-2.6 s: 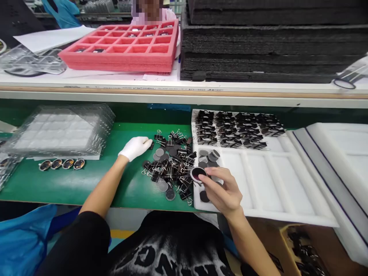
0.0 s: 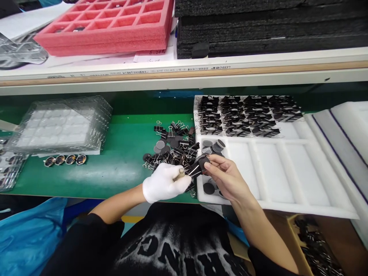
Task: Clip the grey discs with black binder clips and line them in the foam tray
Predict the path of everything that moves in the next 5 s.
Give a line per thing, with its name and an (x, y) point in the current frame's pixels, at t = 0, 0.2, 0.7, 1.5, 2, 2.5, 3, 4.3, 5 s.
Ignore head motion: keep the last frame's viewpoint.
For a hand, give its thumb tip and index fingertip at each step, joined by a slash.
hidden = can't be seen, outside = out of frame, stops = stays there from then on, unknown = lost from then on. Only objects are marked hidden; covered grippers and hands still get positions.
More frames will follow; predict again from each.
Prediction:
grey disc on round metal case: (204, 163) (218, 159) (206, 171) (206, 173) (208, 178) (214, 167) (229, 171) (303, 119) (299, 118)
black binder clip: (195, 167) (209, 164) (206, 180) (216, 179) (220, 175) hidden hidden (308, 121) (303, 119)
black binder clip: (163, 133) (163, 133) (162, 135) (191, 166) (197, 181) (206, 171) (225, 176) (296, 119) (293, 118)
left hand: (185, 176)/(175, 184) (170, 147)/(165, 155) (159, 141)/(155, 147) (186, 177)/(171, 180) (191, 192)/(173, 189) (200, 162)/(196, 186) (219, 173)/(201, 181) (141, 184)/(142, 172) (143, 183)/(144, 173)
right hand: (204, 163)/(204, 161) (220, 157)/(212, 157) (202, 169)/(195, 166) (203, 172)/(195, 164) (208, 184)/(211, 187) (222, 170)/(209, 169) (233, 175)/(231, 170) (289, 121)/(293, 119) (292, 121)/(296, 113)

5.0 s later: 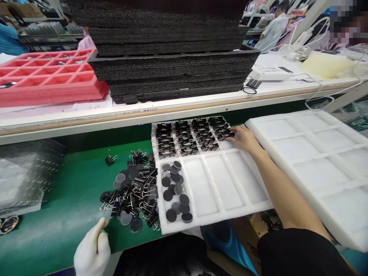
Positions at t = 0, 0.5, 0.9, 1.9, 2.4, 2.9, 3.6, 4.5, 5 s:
round metal watch case: (9, 224) (9, 224) (9, 224) (9, 224) (9, 224) (9, 224) (66, 210) (87, 191) (97, 181)
round metal watch case: outside outside outside outside outside outside (50, 216) hidden hidden
round metal watch case: outside outside outside outside outside outside (40, 224) hidden hidden
round metal watch case: outside outside outside outside outside hidden hidden hidden (70, 208)
left hand: (103, 234)/(104, 220) (84, 207)/(84, 195) (91, 192)/(86, 181) (113, 180)/(111, 168) (90, 197)/(91, 183) outside (59, 222)/(44, 220) (100, 189)/(104, 177) (100, 186)/(99, 180)
right hand: (227, 137)/(229, 131) (238, 139)/(235, 137) (228, 145)/(229, 140) (177, 177)/(173, 169) (176, 175)/(174, 169) (182, 175)/(176, 167) (178, 173)/(174, 165) (176, 172)/(172, 165) (177, 168)/(173, 162)

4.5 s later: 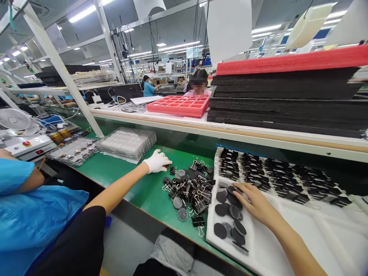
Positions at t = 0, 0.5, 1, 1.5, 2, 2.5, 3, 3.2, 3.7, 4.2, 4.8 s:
round metal watch case: (160, 166) (167, 164) (196, 148) (203, 153) (206, 154) (219, 151) (217, 152) (217, 154) (218, 157) (223, 149) (222, 150)
grey disc: (237, 189) (238, 187) (234, 175) (203, 150) (205, 151) (219, 148) (218, 150) (218, 151) (219, 154) (224, 147) (222, 148)
black binder clip: (173, 170) (173, 170) (173, 170) (173, 170) (173, 170) (174, 167) (210, 149) (212, 150) (213, 152) (213, 150) (216, 150)
left hand: (166, 170)/(171, 164) (167, 168)/(168, 164) (199, 147)/(200, 145) (203, 150)/(209, 146) (194, 158)/(192, 157) (171, 166)/(166, 165) (207, 146)/(200, 155) (208, 151)/(200, 164) (211, 160)/(198, 162) (210, 157)/(200, 166) (211, 157)/(204, 168)
right hand: (235, 191)/(231, 185) (237, 189)/(233, 183) (236, 173)/(234, 173) (205, 152)/(210, 152) (207, 152)/(207, 153) (219, 150)/(219, 151) (220, 151)/(215, 151) (220, 152)/(215, 152) (220, 155)/(216, 155) (224, 148)/(221, 148) (222, 148)/(219, 151)

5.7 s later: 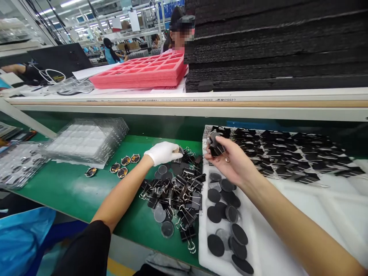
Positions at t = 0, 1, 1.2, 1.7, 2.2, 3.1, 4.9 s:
round metal watch case: (215, 140) (207, 166) (221, 156) (204, 154) (169, 147) (166, 151) outside
grey disc: (215, 138) (207, 164) (221, 154) (204, 153) (169, 145) (166, 151) outside
black binder clip: (217, 150) hidden hidden (213, 154) (172, 143) (168, 149) outside
black binder clip: (182, 152) (198, 158) (203, 157) (158, 151) (159, 154) (160, 154) (355, 171)
left hand: (182, 154)/(174, 155) (194, 165)/(174, 164) (199, 164)/(180, 167) (161, 143)/(150, 155) (160, 130)/(155, 135) (159, 139)/(160, 134) (152, 166)/(163, 158)
right hand: (213, 135)/(213, 139) (206, 164)/(204, 166) (217, 156)/(215, 158) (201, 161)/(199, 149) (172, 150)/(169, 144) (168, 154)/(164, 150) (361, 174)/(359, 171)

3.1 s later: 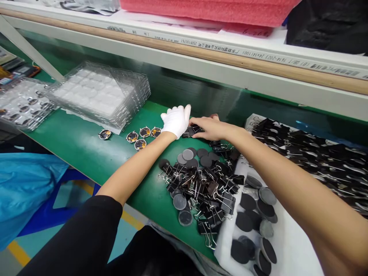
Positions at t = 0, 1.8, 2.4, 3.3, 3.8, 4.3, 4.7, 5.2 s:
round metal watch case: (191, 131) outside outside hidden hidden hidden hidden hidden
round metal watch case: (156, 132) (156, 132) (156, 132) (156, 132) (156, 132) (159, 129) (198, 137) (241, 163)
grey disc: (191, 130) outside outside hidden hidden hidden hidden hidden
black binder clip: (198, 130) outside outside hidden hidden hidden hidden hidden
black binder clip: (186, 133) outside outside hidden hidden hidden hidden hidden
grey disc: hidden hidden hidden (261, 222) (261, 222) (274, 219) (293, 217) (240, 160)
left hand: (186, 114)/(187, 108) (182, 149)/(200, 144) (180, 145)/(199, 140) (106, 128)/(110, 129) (133, 152)/(129, 139) (161, 139)/(159, 127) (200, 146)/(196, 133) (243, 166)/(239, 149)
right hand: (193, 136)/(189, 129) outside outside unknown

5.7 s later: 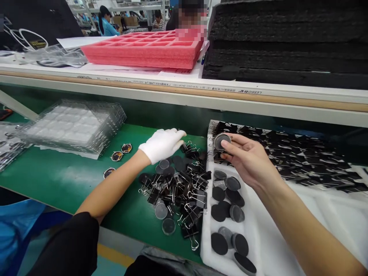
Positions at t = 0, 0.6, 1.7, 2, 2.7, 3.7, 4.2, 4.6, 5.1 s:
round metal watch case: (222, 143) (205, 165) (204, 150) (177, 142) (167, 147) (163, 148) (160, 145) (161, 146) (165, 148)
grey disc: (222, 141) (205, 163) (204, 149) (177, 140) (167, 146) (163, 148) (159, 145) (160, 146) (165, 147)
black binder clip: (185, 147) (195, 156) (158, 147) (157, 147) (161, 149) (158, 148) (154, 145) (156, 146) (160, 148)
black binder clip: hidden hidden (189, 152) hidden hidden (189, 151) (174, 148) (177, 149) (178, 149)
left hand: (184, 144)/(184, 138) (195, 138)/(192, 152) (162, 143)/(145, 151) (159, 117)/(153, 128) (157, 128)/(154, 130) (156, 153)/(152, 149) (147, 148)/(147, 147) (150, 149)/(149, 148) (154, 150)/(154, 150)
right hand: (217, 141)/(218, 136) (204, 165)/(200, 159) (196, 150)/(194, 142) (175, 149)/(172, 136) (165, 154)/(161, 145) (190, 148)/(194, 150) (167, 125)/(176, 127) (172, 126)/(174, 128) (178, 123)/(178, 129)

